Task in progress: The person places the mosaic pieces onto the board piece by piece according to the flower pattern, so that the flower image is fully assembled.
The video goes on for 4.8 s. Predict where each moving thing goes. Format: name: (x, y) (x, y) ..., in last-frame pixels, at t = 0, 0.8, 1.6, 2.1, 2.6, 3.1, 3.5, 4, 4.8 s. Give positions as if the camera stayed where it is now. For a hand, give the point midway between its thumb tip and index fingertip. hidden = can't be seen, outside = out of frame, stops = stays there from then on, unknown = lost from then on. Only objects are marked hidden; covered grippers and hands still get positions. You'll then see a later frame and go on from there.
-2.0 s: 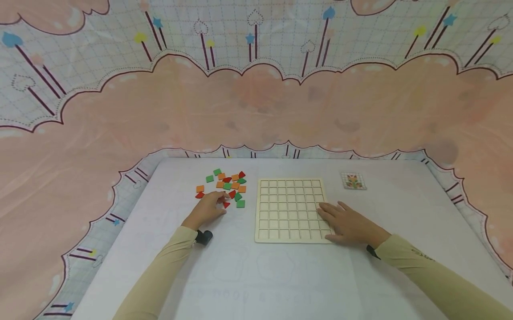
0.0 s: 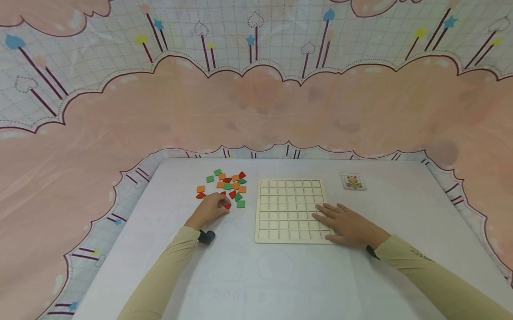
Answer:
red triangle mosaic piece: (228, 206) (234, 199) (269, 187) (286, 186) (290, 188) stops
left hand: (225, 209) (232, 200) (265, 189) (282, 188) (286, 190) (285, 189) (285, 188) (284, 188) (274, 178)

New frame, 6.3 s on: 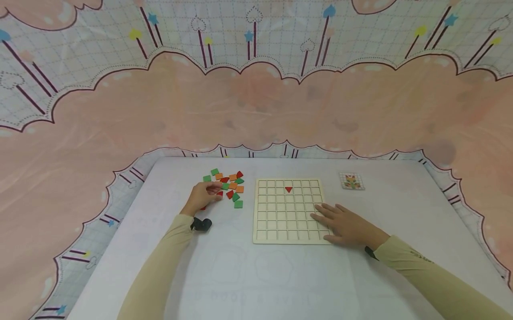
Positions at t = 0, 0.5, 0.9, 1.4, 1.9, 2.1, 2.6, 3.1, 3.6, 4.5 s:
red quarter-circle mosaic piece: (220, 194) (222, 198) (221, 197) (220, 199) (220, 199) (220, 199) (225, 195) (254, 187) (273, 186) (280, 190)
left hand: (218, 192) (218, 196) (221, 199) (217, 199) (215, 200) (215, 200) (220, 195) (248, 187) (268, 186) (276, 191)

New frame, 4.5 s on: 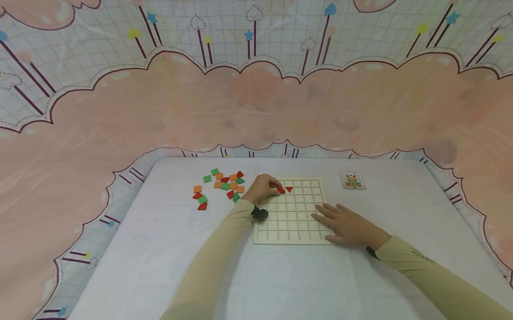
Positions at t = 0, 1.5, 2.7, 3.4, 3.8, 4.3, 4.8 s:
left hand: (276, 190) (268, 187) (228, 194) (220, 199) (218, 204) (224, 206) (224, 206)

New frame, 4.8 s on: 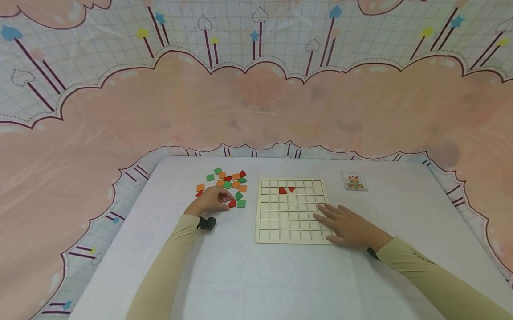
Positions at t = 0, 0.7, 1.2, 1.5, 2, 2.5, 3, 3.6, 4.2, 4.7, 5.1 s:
red quarter-circle mosaic piece: (232, 204) (234, 202) (234, 202) (232, 199) (232, 199) (233, 196) (251, 187) (284, 184) (301, 188) stops
left hand: (226, 205) (227, 203) (230, 203) (229, 202) (227, 201) (229, 198) (246, 188) (280, 186) (296, 189) stops

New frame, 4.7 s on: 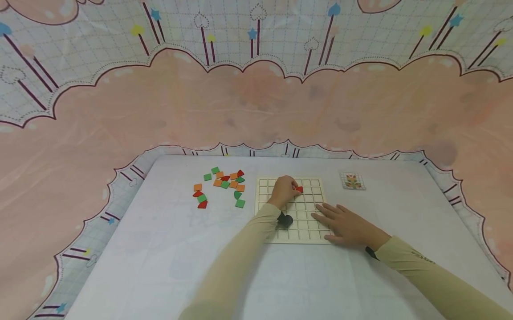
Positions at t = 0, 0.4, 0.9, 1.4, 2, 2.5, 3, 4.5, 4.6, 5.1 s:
orange square mosaic piece: (233, 185) (233, 185) (233, 185) (233, 185) (233, 185) (233, 185) (233, 185) (229, 194) stops
left hand: (294, 190) (293, 192) (286, 189) (263, 180) (233, 181) (230, 184) (231, 184) (224, 194) stops

